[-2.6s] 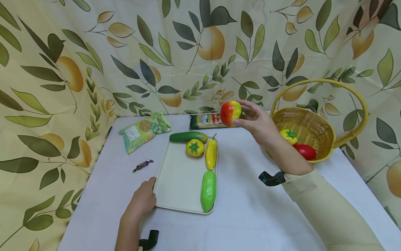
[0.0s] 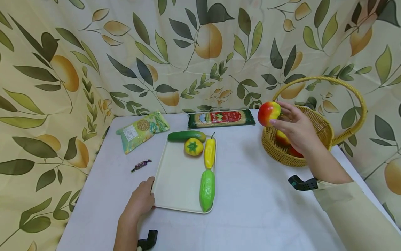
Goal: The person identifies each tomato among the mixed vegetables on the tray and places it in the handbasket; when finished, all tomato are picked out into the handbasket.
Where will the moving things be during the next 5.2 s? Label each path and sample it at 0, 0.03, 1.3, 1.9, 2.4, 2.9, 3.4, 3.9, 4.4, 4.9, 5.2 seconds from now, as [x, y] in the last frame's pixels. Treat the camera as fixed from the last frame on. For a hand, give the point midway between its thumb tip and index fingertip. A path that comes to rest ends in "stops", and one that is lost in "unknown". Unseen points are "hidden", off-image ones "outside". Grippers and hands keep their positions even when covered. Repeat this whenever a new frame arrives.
yellow-red tomato with green stem: [269, 114] [269, 114] [286, 121] [288, 125] [286, 130] [285, 135] [286, 138] [285, 141] [285, 142] [285, 142] [281, 146]
right hand: [280, 111] [281, 111] [296, 118] [296, 121] [294, 127] [292, 133] [291, 136] [289, 140] stops

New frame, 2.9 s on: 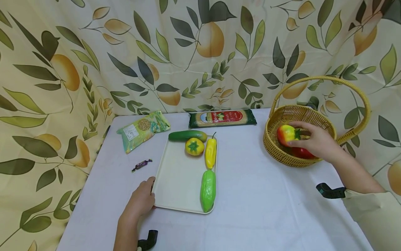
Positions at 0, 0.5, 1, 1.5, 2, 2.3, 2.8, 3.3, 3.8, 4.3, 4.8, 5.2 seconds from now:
yellow-red tomato with green stem: [288, 135] [288, 138] [287, 141] [287, 143] [287, 143] [283, 146] stops
right hand: [294, 133] [293, 137] [291, 140] [290, 143] [291, 143] [291, 142] [289, 129] [284, 120] [276, 116] [267, 112] [257, 111] [249, 113]

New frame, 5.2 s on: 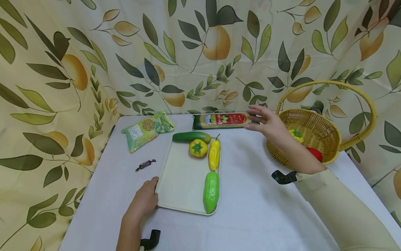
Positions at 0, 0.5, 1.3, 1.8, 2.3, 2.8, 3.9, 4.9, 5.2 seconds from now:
yellow-red tomato with green stem: [198, 149] [198, 149] [198, 149] [198, 149] [198, 149] [198, 149] [197, 148] [192, 136] [192, 133]
right hand: [253, 116] [243, 116] [228, 120] [218, 126] [209, 133] [205, 140] [201, 150] [199, 133] [199, 130]

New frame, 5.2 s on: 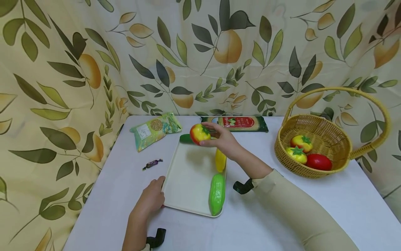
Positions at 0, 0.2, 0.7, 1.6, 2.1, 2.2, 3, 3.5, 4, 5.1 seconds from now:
yellow-red tomato with green stem: [200, 135] [201, 133] [207, 128] [219, 123] [223, 122] [224, 122] [230, 120] [232, 119] [237, 119] [247, 118]
right hand: [208, 132] [209, 130] [215, 126] [228, 122] [232, 121] [233, 121] [239, 119] [242, 119] [246, 118] [257, 117]

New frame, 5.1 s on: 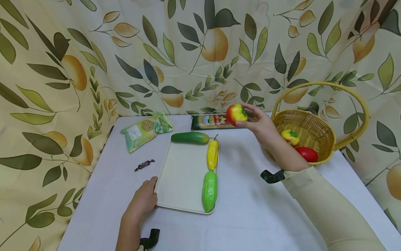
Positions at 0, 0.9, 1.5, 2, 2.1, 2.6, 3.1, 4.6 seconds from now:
yellow-red tomato with green stem: [236, 115] [253, 115] [261, 114] [270, 116] [272, 116] [283, 117] [292, 120] [307, 127]
right hand: [246, 114] [261, 113] [271, 111] [279, 113] [281, 112] [290, 113] [298, 115] [311, 126]

